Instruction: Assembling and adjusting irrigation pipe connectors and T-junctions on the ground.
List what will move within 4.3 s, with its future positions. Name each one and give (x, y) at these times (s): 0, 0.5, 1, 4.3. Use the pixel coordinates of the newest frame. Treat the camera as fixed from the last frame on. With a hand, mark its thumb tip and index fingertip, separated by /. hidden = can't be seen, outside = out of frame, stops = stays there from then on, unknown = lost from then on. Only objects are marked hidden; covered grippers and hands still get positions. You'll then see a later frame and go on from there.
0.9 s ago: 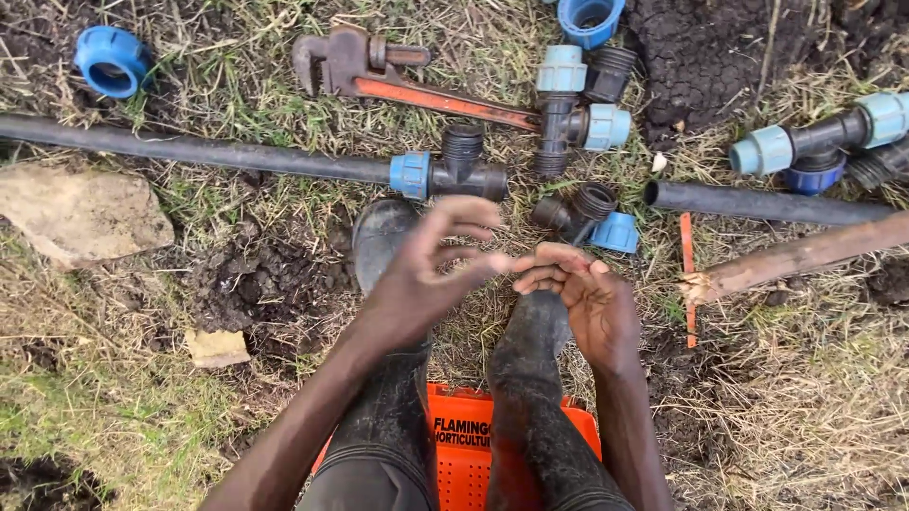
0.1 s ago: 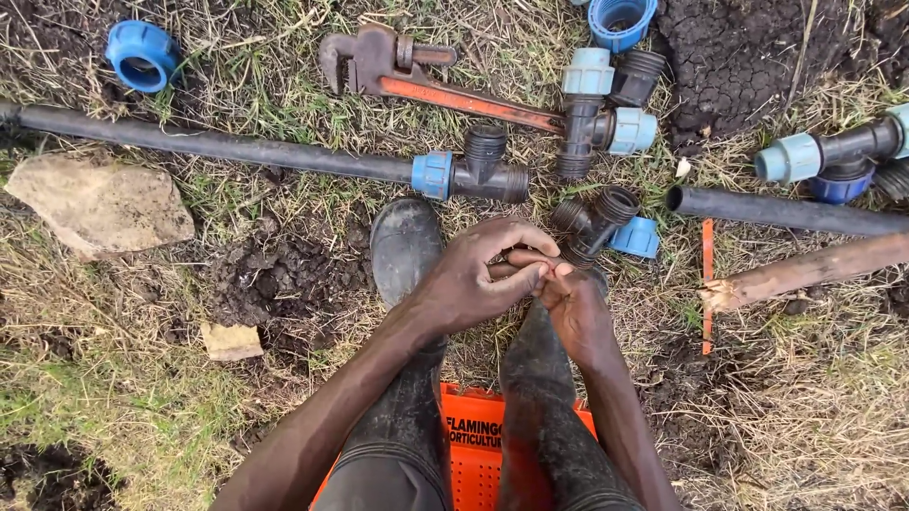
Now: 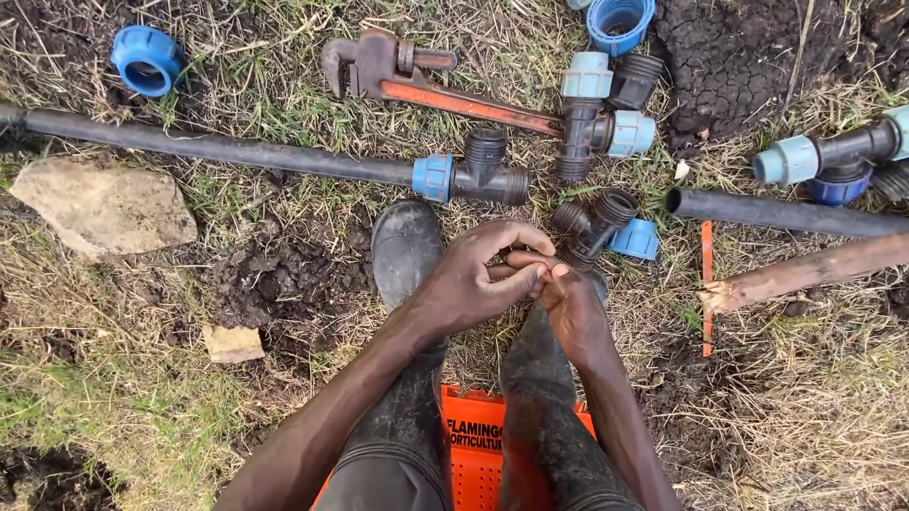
left hand: (538, 267)/(552, 241) (512, 267)/(511, 228) (452, 241)/(451, 221) (323, 444)/(320, 431)
right hand: (564, 268)/(543, 284) (557, 265)/(513, 260) (510, 296)/(513, 257) (599, 314)/(600, 273)

